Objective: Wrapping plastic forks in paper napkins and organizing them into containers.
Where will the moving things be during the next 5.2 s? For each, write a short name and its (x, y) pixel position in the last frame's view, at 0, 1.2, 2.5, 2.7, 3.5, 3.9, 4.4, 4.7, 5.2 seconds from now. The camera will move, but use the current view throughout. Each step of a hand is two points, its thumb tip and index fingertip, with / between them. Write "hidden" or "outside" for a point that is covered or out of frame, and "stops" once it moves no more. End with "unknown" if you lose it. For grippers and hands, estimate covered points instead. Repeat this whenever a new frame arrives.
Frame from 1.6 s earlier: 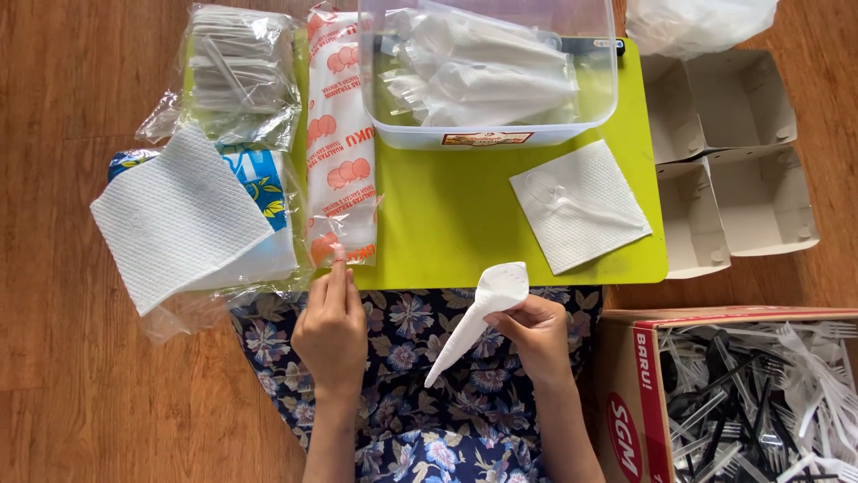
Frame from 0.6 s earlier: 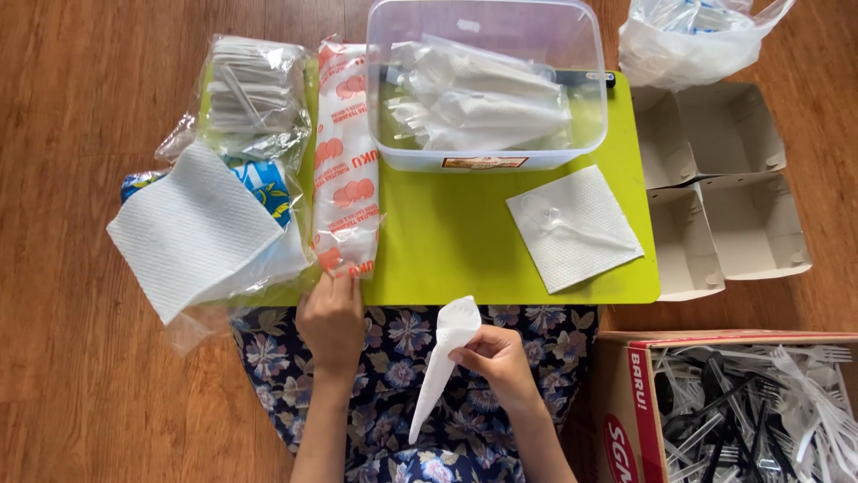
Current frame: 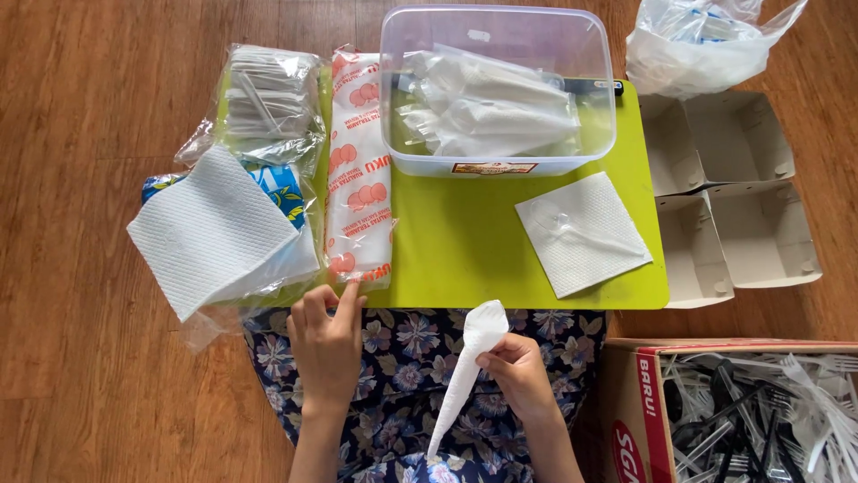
napkin-wrapped plastic cutlery: (468, 369) (441, 363) (396, 268) (402, 282) (655, 458) (615, 437) (613, 299) (583, 305) (576, 379)
clear plastic sleeve: hidden (370, 301) (364, 398) (385, 450) (462, 302) (492, 292) (477, 325) (453, 346) (465, 365)
left hand: (363, 302)/(351, 284) (364, 320)/(368, 303) outside outside (483, 342)/(464, 331) (522, 329)/(514, 317) (467, 280)/(479, 258) (435, 347)/(446, 335) (453, 355)/(463, 354)
right hand: (477, 358)/(474, 348) (450, 331)/(442, 330) (417, 241)/(404, 230) (424, 256)/(413, 251) (704, 476)/(692, 471) (652, 466)/(630, 468) (603, 309)/(626, 306) (584, 311)/(604, 306) (586, 386)/(592, 371)

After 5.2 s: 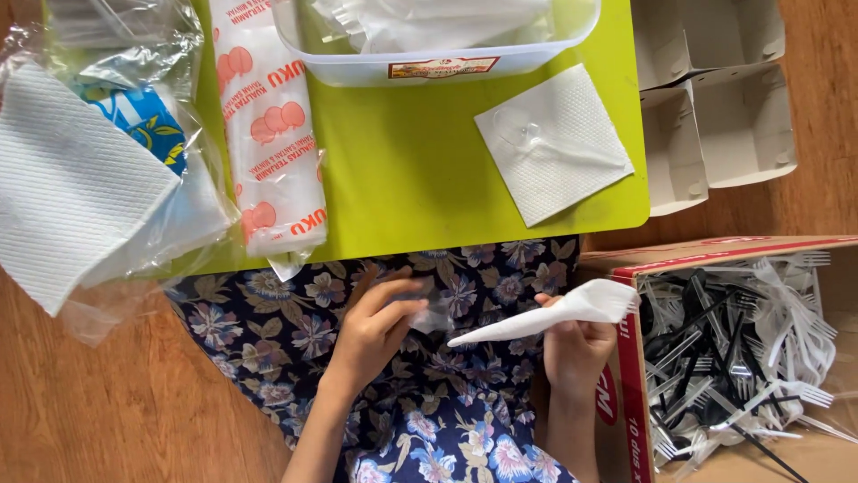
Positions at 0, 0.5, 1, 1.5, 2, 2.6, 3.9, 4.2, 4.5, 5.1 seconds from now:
napkin-wrapped plastic cutlery: (550, 315) (598, 342) (573, 346) (517, 288) (475, 283) (465, 272) (414, 322) (414, 325) (407, 334) (398, 336)
clear plastic sleeve: (429, 317) (432, 321) (428, 330) (449, 329) (425, 313) (443, 299) (398, 336) (397, 337) (393, 342) (391, 342)
left hand: (415, 308)/(427, 306) (420, 321)/(421, 312) (425, 324)/(430, 310) (433, 333)/(450, 315) (415, 300)/(435, 296) (449, 314)/(454, 285) (435, 274)/(438, 258) (429, 281)/(432, 267) (426, 284)/(427, 272) (425, 289)/(423, 280)
right hand: (560, 321)/(566, 305) (600, 342)/(629, 331) (582, 341)/(572, 334) (529, 293)/(542, 273) (489, 287)/(499, 256) (465, 292)/(496, 207) (453, 293)/(441, 264) (451, 288)/(446, 276) (454, 287)/(451, 287) (437, 296)/(438, 303)

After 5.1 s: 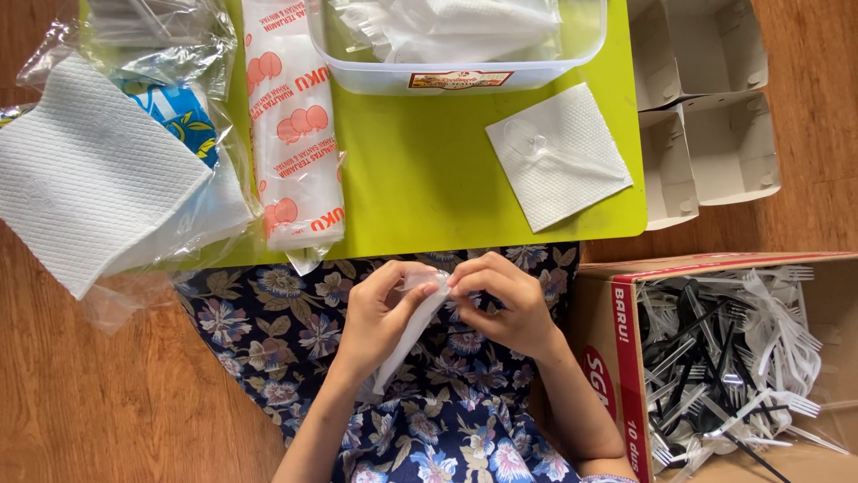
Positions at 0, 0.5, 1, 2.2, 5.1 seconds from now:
napkin-wrapped plastic cutlery: (410, 329) (414, 326) (416, 327) (399, 347) outside
clear plastic sleeve: (404, 334) (410, 330) (414, 330) (397, 348) outside
left hand: (436, 285)/(434, 276) (437, 305)/(432, 294) (433, 308)/(437, 298) (424, 302)/(435, 293) outside
right hand: (449, 290)/(451, 296) (445, 305)/(446, 310) (444, 318)/(442, 316) (445, 310)/(442, 307) unknown

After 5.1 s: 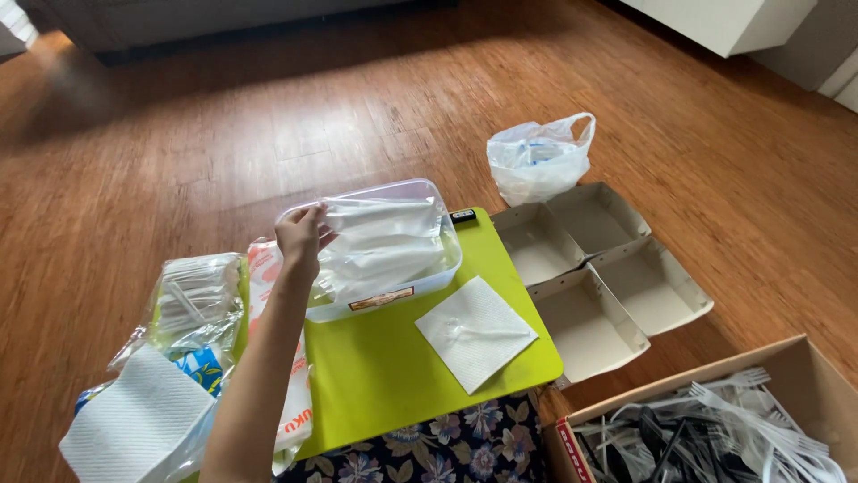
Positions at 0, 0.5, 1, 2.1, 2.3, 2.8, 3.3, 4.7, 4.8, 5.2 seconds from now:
napkin-wrapped plastic cutlery: (381, 219) (379, 240) stops
clear plastic sleeve: (378, 219) (377, 239) stops
white napkin with clear plastic cutlery: (476, 333) (476, 333) (476, 333) (400, 379) (403, 381) (403, 381) (403, 381) (395, 371) stops
left hand: (324, 200)/(320, 207) (320, 202)/(314, 217) (387, 325)/(392, 321) (377, 405)/(368, 376) (381, 402)/(378, 375) (375, 408)/(372, 380) (374, 409)/(374, 377) (357, 415)/(363, 383) stops

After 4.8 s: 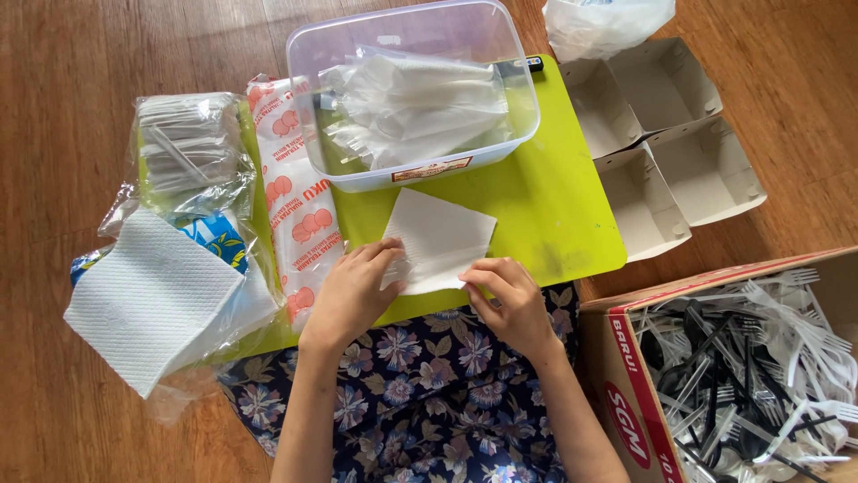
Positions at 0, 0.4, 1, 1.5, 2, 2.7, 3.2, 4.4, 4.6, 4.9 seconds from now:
white napkin with clear plastic cutlery: (437, 246) (438, 246) (441, 252) (441, 250) (440, 242) (428, 239) (436, 236) (438, 239) (438, 241) (441, 266)
left hand: (400, 289)/(404, 256) (401, 289)/(407, 252) (414, 267)/(411, 249) (409, 273)/(415, 262) (409, 274)/(416, 267) (415, 274)/(411, 263) (410, 263)/(410, 257) (420, 281)/(430, 250) (426, 303)/(427, 260) (422, 312)/(431, 294)
right hand: (466, 284)/(460, 283) (458, 285)/(452, 284) (452, 300)/(447, 299) (444, 298)/(442, 293) (449, 274)/(444, 272) (435, 244)/(440, 247) (429, 268)/(428, 263) (448, 283)/(435, 262) (441, 309)/(432, 263) (452, 298)/(439, 287)

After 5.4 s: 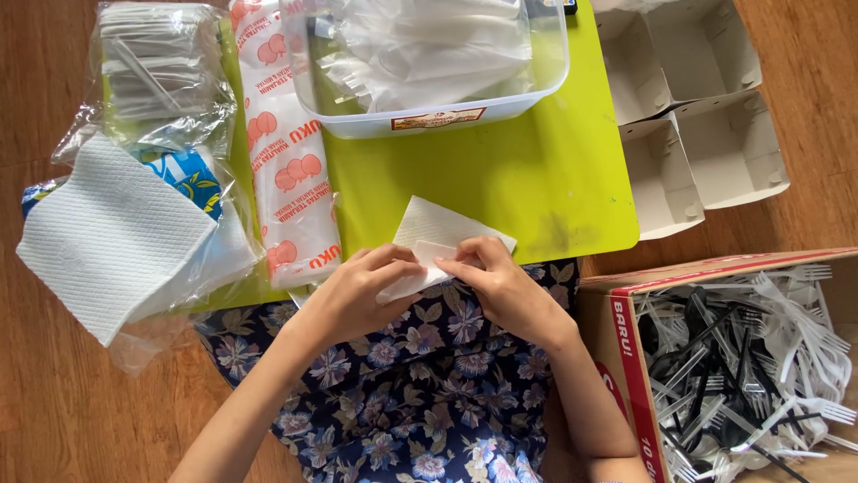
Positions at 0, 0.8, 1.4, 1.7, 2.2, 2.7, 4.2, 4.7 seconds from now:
white napkin with clear plastic cutlery: (437, 248) (433, 244) (430, 248) (433, 242) (422, 237) (397, 294) (408, 381) (434, 320)
left hand: (413, 294)/(421, 274) (411, 291)/(411, 261) (396, 266)/(401, 251) (400, 240)/(402, 239) (403, 254)/(400, 251) (422, 313)/(423, 288) (394, 400)/(413, 371) (430, 335)/(422, 322)
right hand: (467, 274)/(442, 267) (456, 273)/(459, 250) (470, 264)/(457, 251) (471, 258)/(462, 249) (460, 277)/(464, 247) (455, 302)/(447, 291) (448, 377)/(437, 381) (438, 344)/(435, 328)

